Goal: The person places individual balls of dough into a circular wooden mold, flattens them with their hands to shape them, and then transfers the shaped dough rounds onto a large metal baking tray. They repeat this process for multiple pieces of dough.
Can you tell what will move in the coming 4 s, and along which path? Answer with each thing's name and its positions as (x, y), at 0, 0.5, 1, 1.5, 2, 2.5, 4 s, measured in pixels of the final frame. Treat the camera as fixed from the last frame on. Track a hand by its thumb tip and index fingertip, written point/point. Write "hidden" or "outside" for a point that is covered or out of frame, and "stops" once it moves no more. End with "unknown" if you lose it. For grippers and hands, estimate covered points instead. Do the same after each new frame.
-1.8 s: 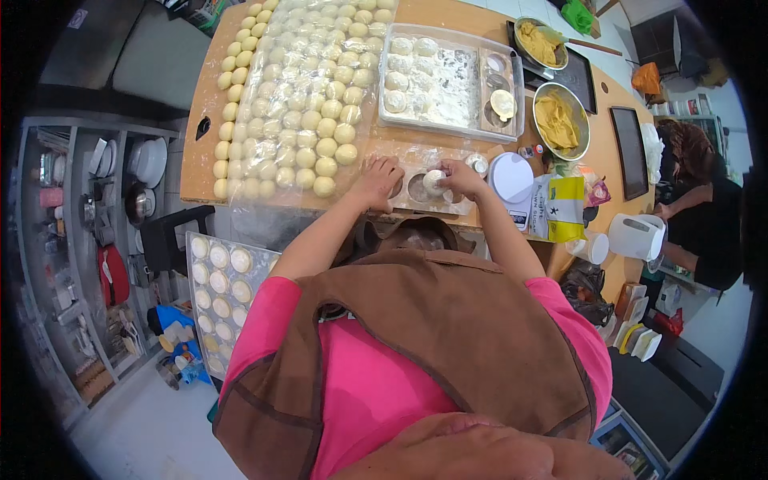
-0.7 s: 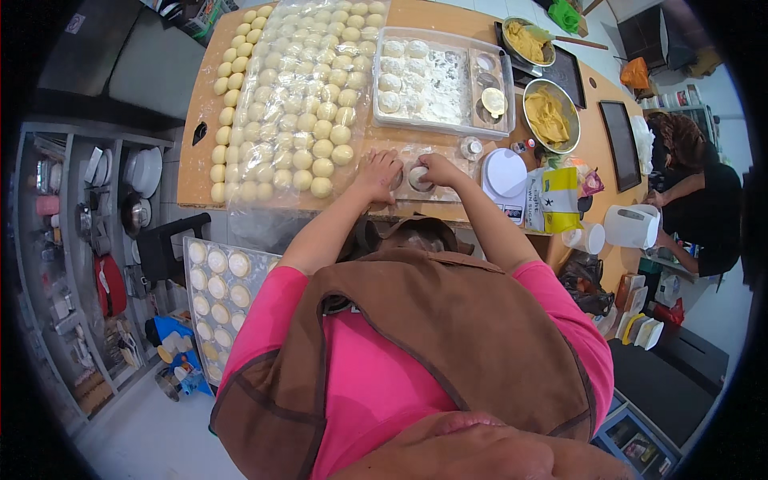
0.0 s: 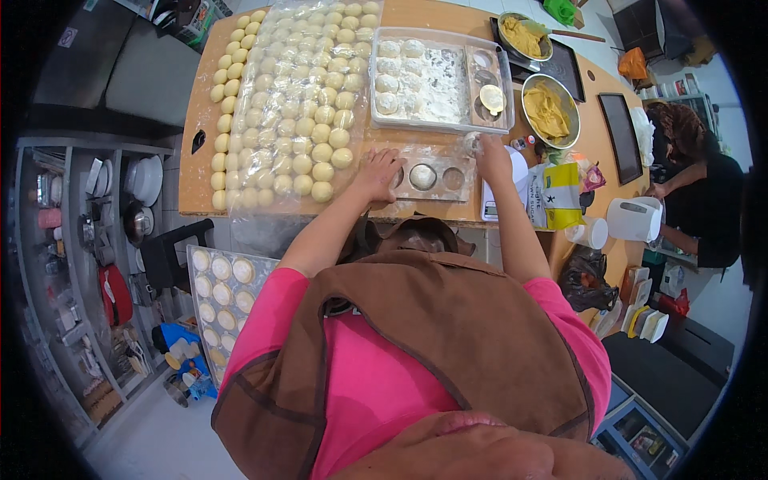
small round dough press: (472, 144) (421, 176) (418, 175) (418, 177) (423, 176) (416, 177) (417, 173)
right hand: (482, 149)/(479, 137) (431, 177)/(426, 168) (429, 177)/(425, 174) (430, 177)/(425, 173) (436, 175)/(430, 170) (430, 177)/(426, 175) (432, 178)/(425, 173)

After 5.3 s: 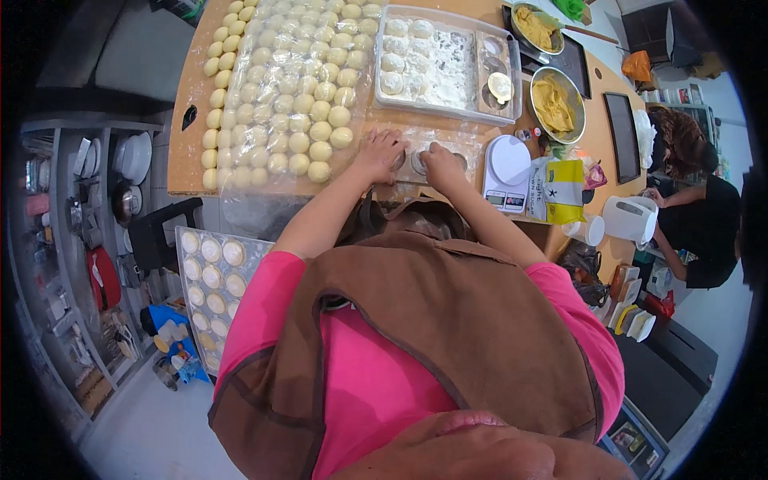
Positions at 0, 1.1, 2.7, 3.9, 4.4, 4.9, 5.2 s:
small round dough press: (421, 161) (422, 163) (434, 145) (422, 163) (437, 160) (422, 161) (425, 160)
right hand: (431, 164)/(426, 160) (434, 165)/(427, 161) (443, 151)/(439, 144) (432, 164)/(427, 162) (448, 159)/(441, 153) (433, 164)/(428, 161) (436, 162)/(430, 159)

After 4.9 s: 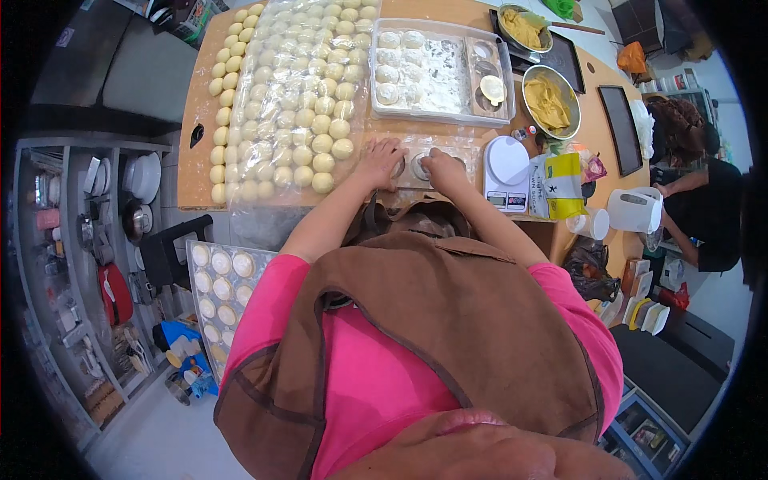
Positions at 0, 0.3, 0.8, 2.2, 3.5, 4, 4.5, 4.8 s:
three-hole dough mold: (420, 167) (420, 167) (420, 168) (341, 152) (277, 343) (318, 411) (347, 422) (344, 417)
floured dough piece: (420, 167) (420, 167) (420, 167) (420, 167) (412, 164) (267, 328) (261, 349) (264, 347)
small round dough press: (422, 166) (425, 164) (421, 166) (462, 150) hidden hidden hidden hidden
left hand: (391, 187)/(405, 147) (392, 187)/(405, 147) (391, 188)/(405, 147) (340, 215)/(316, 186) (326, 355)/(299, 369) (349, 403)/(336, 419) (371, 412)/(363, 428) (368, 409)/(359, 423)
right hand: (433, 168)/(428, 165) (435, 165)/(429, 163) (433, 169)/(428, 167) (458, 156)/(456, 142) (410, 166)/(404, 160) (261, 333)/(257, 329) (256, 357)/(251, 351) (260, 356)/(254, 351)

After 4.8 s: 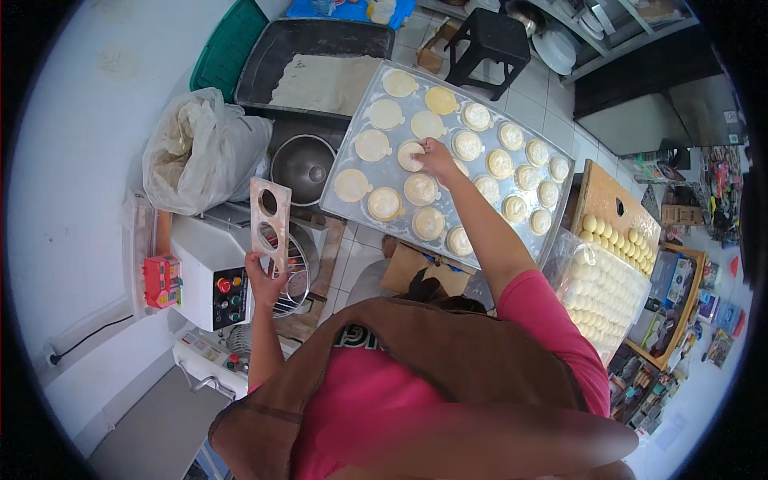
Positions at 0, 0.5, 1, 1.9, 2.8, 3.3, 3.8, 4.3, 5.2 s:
three-hole dough mold: (270, 227) (272, 217) (264, 217) (527, 282) (519, 360) (514, 358) (520, 363) stops
floured dough piece: (412, 156) (413, 153) (411, 154) (471, 151) (471, 151) (471, 151) hidden hidden hidden
floured dough piece: (590, 366) (590, 366) (590, 366) (590, 366) (589, 356) (580, 365) (560, 387) (532, 367) (532, 367)
left hand: (287, 270)/(259, 250) (289, 262)/(259, 238) (282, 261)/(253, 238) (485, 285)/(513, 263) (512, 344)/(529, 345) (510, 337)/(526, 343) (518, 342)/(533, 349) (521, 341)/(538, 349) (521, 337)/(537, 346)
right hand: (410, 152)/(414, 142) (416, 153)/(424, 136) (397, 178)/(410, 140) (564, 355)/(572, 360) (588, 350)/(586, 356) (574, 360)/(583, 360) (558, 383)/(561, 377) (526, 368)/(532, 367) (509, 406)/(509, 407)

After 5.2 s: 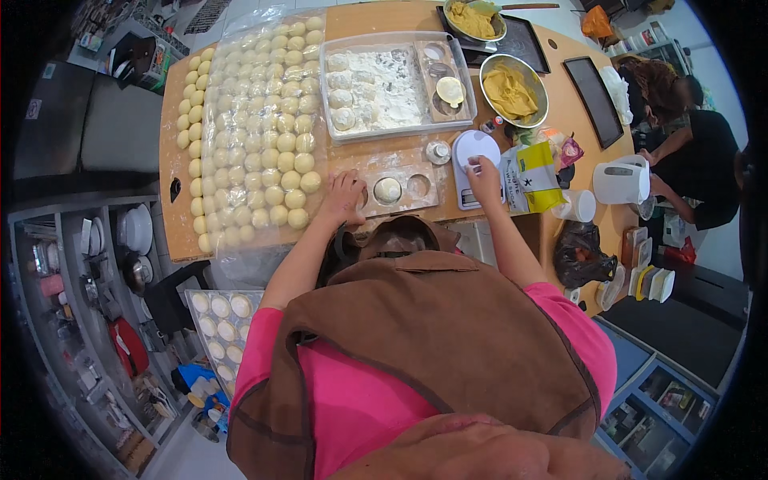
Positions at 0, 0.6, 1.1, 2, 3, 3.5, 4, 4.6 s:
left hand: (360, 217)/(363, 181) (361, 215)/(363, 180) (360, 215)/(361, 179) (359, 215)/(362, 178) (363, 212)/(366, 176) (363, 216)/(379, 176) (361, 216)/(372, 175) (364, 213)/(373, 171)
right hand: (466, 166)/(469, 160) (466, 164)/(490, 134) (461, 172)/(486, 136) (464, 171)/(488, 135) (447, 147)/(444, 135) (442, 156)/(443, 140) (445, 145)/(441, 136) (405, 193)/(395, 181)

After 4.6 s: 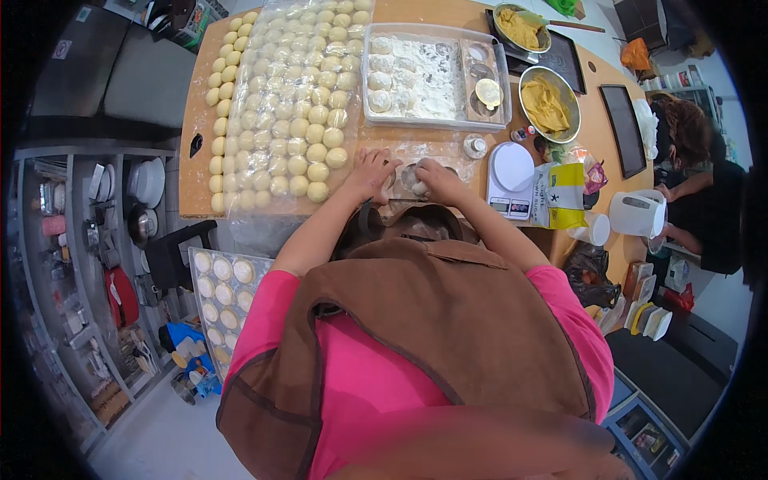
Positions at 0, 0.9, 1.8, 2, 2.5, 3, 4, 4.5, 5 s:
small round dough press: (475, 146) (475, 145) (419, 170) (418, 171) (430, 150) (420, 170) (416, 171) (422, 168) (416, 171)
left hand: (383, 198)/(399, 158) (388, 191)/(401, 149) (395, 182)/(405, 147) (394, 184)/(405, 148) (391, 188)/(402, 145) (395, 176)/(403, 149) (387, 191)/(402, 149) stops
right hand: (427, 185)/(419, 171) (480, 148)/(480, 138) (425, 170)/(422, 164) (426, 172)/(422, 166) (435, 158)/(433, 145) (426, 173)/(422, 162) (426, 170)/(423, 168) (433, 167)/(427, 160) (426, 173)/(420, 169)

